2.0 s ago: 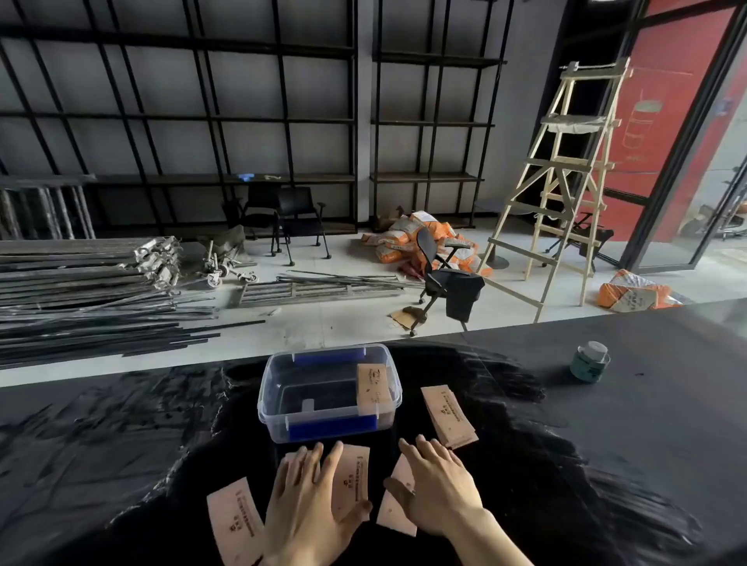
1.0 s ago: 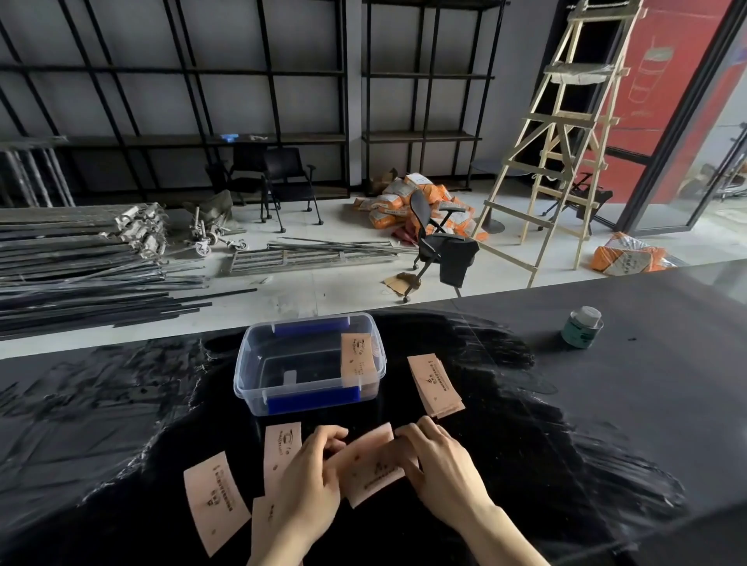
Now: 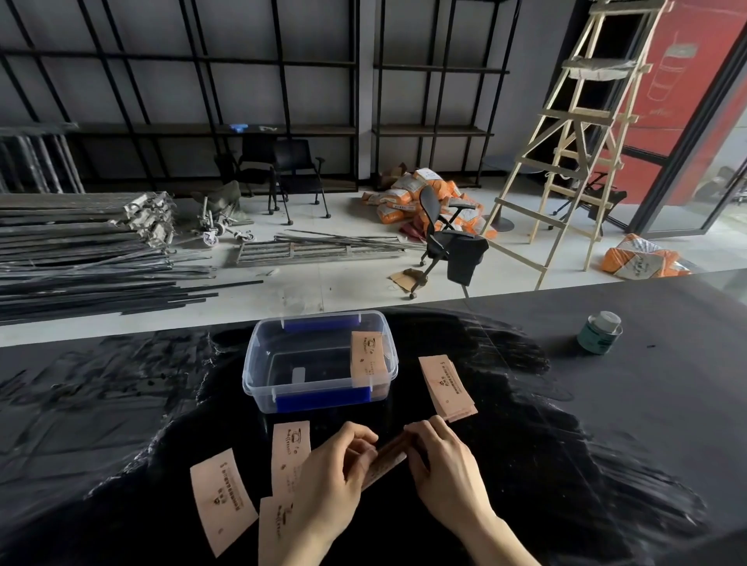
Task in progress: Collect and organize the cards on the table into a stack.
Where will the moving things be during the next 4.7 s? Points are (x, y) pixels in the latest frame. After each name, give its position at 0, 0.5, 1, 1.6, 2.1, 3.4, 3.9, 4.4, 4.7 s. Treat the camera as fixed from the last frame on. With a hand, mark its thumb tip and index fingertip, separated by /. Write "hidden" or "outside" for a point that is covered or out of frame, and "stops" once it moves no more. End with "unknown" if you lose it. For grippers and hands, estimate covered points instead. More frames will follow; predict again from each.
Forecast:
stack of tan cards: (386, 459) (375, 464) (359, 459) (351, 464) (362, 446) (353, 452) (282, 474) (280, 477) (304, 466)
tan printed card: (223, 501) (223, 501) (223, 501) (223, 501) (223, 501) (223, 501) (212, 496) (256, 457) hidden
tan printed card: (275, 529) (275, 529) (283, 538) (303, 461) hidden hidden hidden hidden hidden
left hand: (374, 452)/(378, 444) (375, 452)/(378, 440) (293, 561)/(285, 482) (305, 443)/(314, 409) (352, 453)/(354, 427) (335, 434)/(349, 413) (245, 478)/(181, 472) (243, 459)/(257, 429) (286, 448)/(301, 419)
right hand: (408, 451)/(403, 429) (389, 456)/(377, 430) (387, 441)/(376, 429) (382, 443)/(370, 440) (390, 439)/(381, 424) (367, 446)/(353, 416) (313, 458)/(300, 444) (309, 460)/(297, 448) (310, 458)/(308, 419)

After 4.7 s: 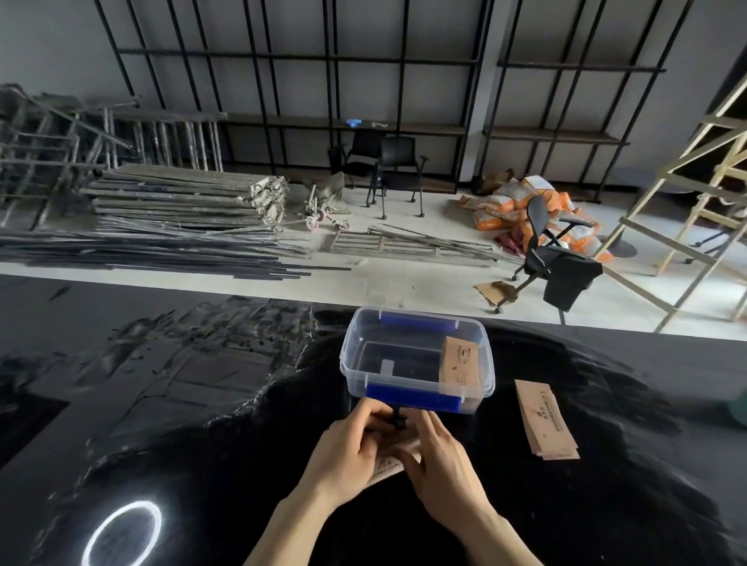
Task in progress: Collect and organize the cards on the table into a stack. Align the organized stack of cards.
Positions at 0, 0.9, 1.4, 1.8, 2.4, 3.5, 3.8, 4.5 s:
stack of tan cards: (391, 457) (547, 425) (544, 412) (544, 417) (505, 432) (428, 436) (422, 439) (432, 431)
left hand: (375, 435)/(393, 411) (538, 425)/(521, 416) (540, 402)/(518, 396) (548, 409)/(518, 411) (502, 458)/(497, 407) (395, 420)/(407, 420) (400, 417)/(404, 426) (428, 462)/(417, 423)
right hand: (394, 451)/(398, 413) (560, 435)/(565, 422) (559, 407)/(566, 401) (556, 410)/(562, 419) (518, 451)/(526, 425) (463, 420)/(414, 422) (466, 428)/(409, 432) (479, 411)/(437, 416)

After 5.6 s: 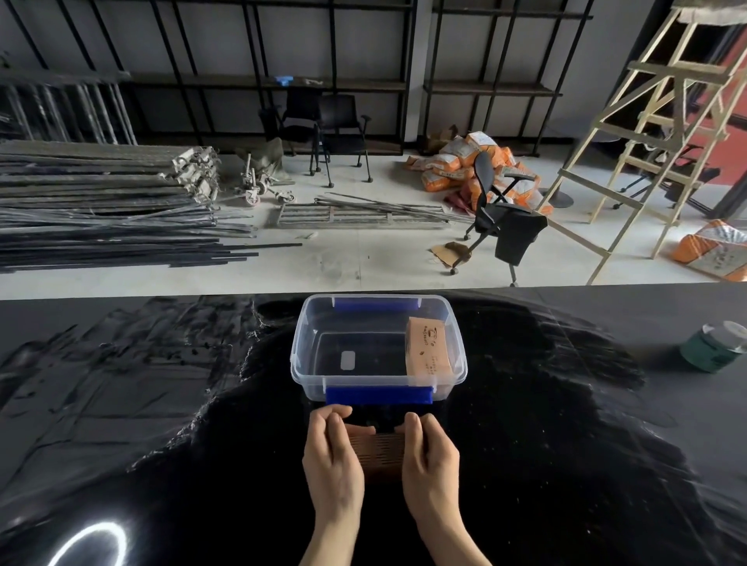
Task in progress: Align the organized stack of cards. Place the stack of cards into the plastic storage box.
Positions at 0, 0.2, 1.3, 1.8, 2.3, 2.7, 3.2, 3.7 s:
stack of tan cards: (377, 452) (377, 444) (390, 427) (375, 440) (349, 384) (374, 375) (381, 394) (389, 400)
clear plastic box with blue latches: (378, 348) (378, 348) (378, 348) (378, 348) (378, 356) (372, 403) stops
left hand: (327, 415)/(349, 413) (326, 411)/(346, 406) (387, 456)/(372, 420) (375, 450)/(371, 418) (346, 377)/(346, 368) (374, 358)/(367, 364) (385, 386)/(352, 375) (396, 383)/(358, 372)
right hand: (413, 414)/(401, 441) (411, 409)/(401, 432) (393, 441)/(407, 399) (416, 396)/(417, 378) (410, 420)/(410, 377) (416, 466)/(419, 418) (493, 409)/(505, 369) (482, 411)/(505, 373)

